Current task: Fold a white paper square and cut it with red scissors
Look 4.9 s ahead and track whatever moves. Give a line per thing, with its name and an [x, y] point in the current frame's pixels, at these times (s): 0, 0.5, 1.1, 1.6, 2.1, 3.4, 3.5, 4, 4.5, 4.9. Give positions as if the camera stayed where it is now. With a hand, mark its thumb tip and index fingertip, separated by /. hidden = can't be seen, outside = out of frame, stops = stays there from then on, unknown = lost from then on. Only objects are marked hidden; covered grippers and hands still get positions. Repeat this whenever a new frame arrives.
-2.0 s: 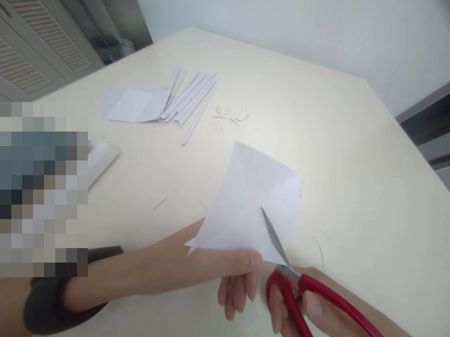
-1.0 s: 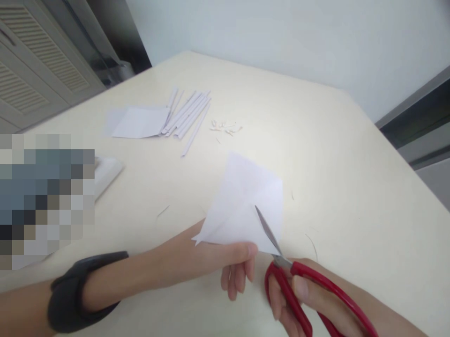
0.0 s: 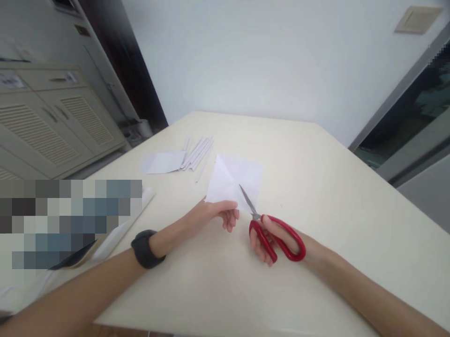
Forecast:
white creased paper square: [235, 182] [242, 185] [233, 185] [238, 181] [256, 186] [253, 179] [252, 179] [255, 183] [252, 179] [251, 182]
red-handled scissors: [258, 220] [262, 224] [254, 224] [258, 220] hidden [269, 210] [270, 208] [274, 213] [272, 206] [273, 213]
left hand: [239, 203]/[236, 220] [245, 199]/[246, 217] [239, 204]/[236, 225] [243, 200]/[238, 218] [257, 200]/[254, 217] [263, 197]/[262, 213] [262, 197]/[262, 214] [263, 200]/[261, 217] [253, 196]/[255, 220] [252, 196]/[253, 219]
right hand: [262, 212]/[253, 251] [264, 220]/[254, 253] [254, 224]/[252, 256] [254, 217]/[252, 247] unknown

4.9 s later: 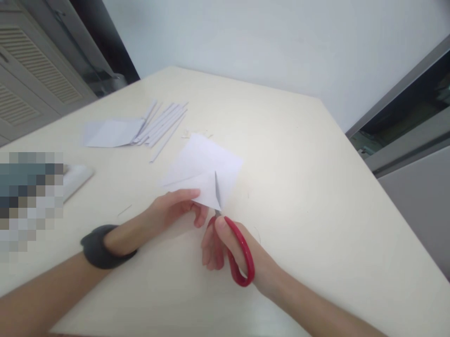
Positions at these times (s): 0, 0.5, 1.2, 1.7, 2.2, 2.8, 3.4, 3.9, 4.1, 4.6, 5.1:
white creased paper square: [204, 171] [215, 171] [210, 177] [216, 170] [215, 196] [236, 177] [228, 193] [223, 190] [219, 189] [205, 180] [204, 191]
red-handled scissors: [219, 217] [229, 214] [224, 219] [234, 212] [227, 228] [235, 228] [234, 230] [232, 227] [230, 222] [222, 216] [221, 224]
left hand: [204, 190]/[200, 219] [208, 187]/[210, 209] [211, 190]/[205, 214] [213, 186]/[215, 211] [234, 209]/[220, 234] [239, 206]/[221, 227] [216, 215]/[202, 234] [218, 204]/[205, 225] [208, 198]/[200, 213] [204, 198]/[194, 213] [94, 277]/[37, 327]
right hand: [215, 211]/[212, 248] [235, 209]/[210, 248] [228, 223]/[206, 250] [213, 230]/[203, 224] [216, 228]/[209, 214] [250, 211]/[220, 248] [249, 215]/[217, 249] [245, 211]/[215, 244] [244, 208]/[213, 242] [236, 201]/[208, 232] [231, 207]/[211, 244]

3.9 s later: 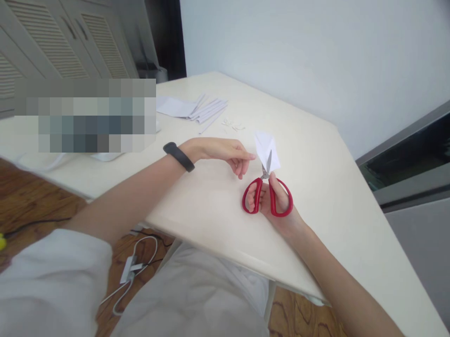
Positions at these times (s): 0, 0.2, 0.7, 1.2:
white creased paper square: [267, 151] [264, 151] [254, 145] [256, 148]
red-handled scissors: [266, 179] [264, 176] [258, 172] [260, 174]
left hand: [260, 161]/[244, 177] [251, 158]/[240, 170] [250, 156]/[238, 167] [224, 151]/[191, 167]
right hand: [279, 169]/[250, 190] [276, 169]/[249, 187] [270, 165]/[246, 180] [269, 164]/[250, 186]

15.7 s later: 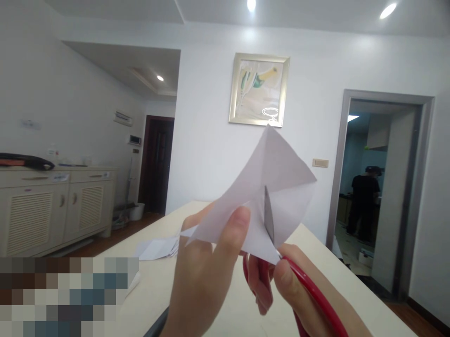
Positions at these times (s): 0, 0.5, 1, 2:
left hand: [243, 208]/[243, 248] [237, 201]/[236, 245] [235, 207]/[234, 250] [243, 208]/[239, 261]
right hand: [269, 274]/[251, 278] [262, 275]/[248, 298] [268, 271]/[254, 312] [274, 274]/[249, 311]

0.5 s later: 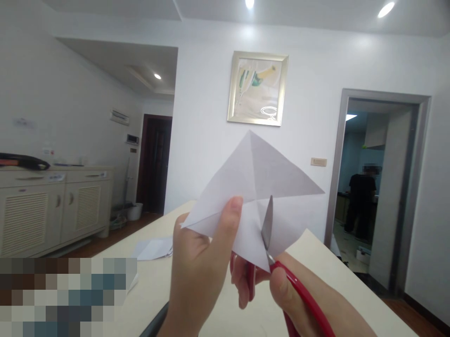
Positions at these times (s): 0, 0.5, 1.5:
red-handled scissors: [270, 259] [275, 262] [280, 261]
left hand: [237, 201]/[236, 245] [235, 206]/[234, 250] [243, 208]/[239, 261]
right hand: [262, 275]/[248, 298] [268, 271]/[254, 311] [274, 274]/[249, 311]

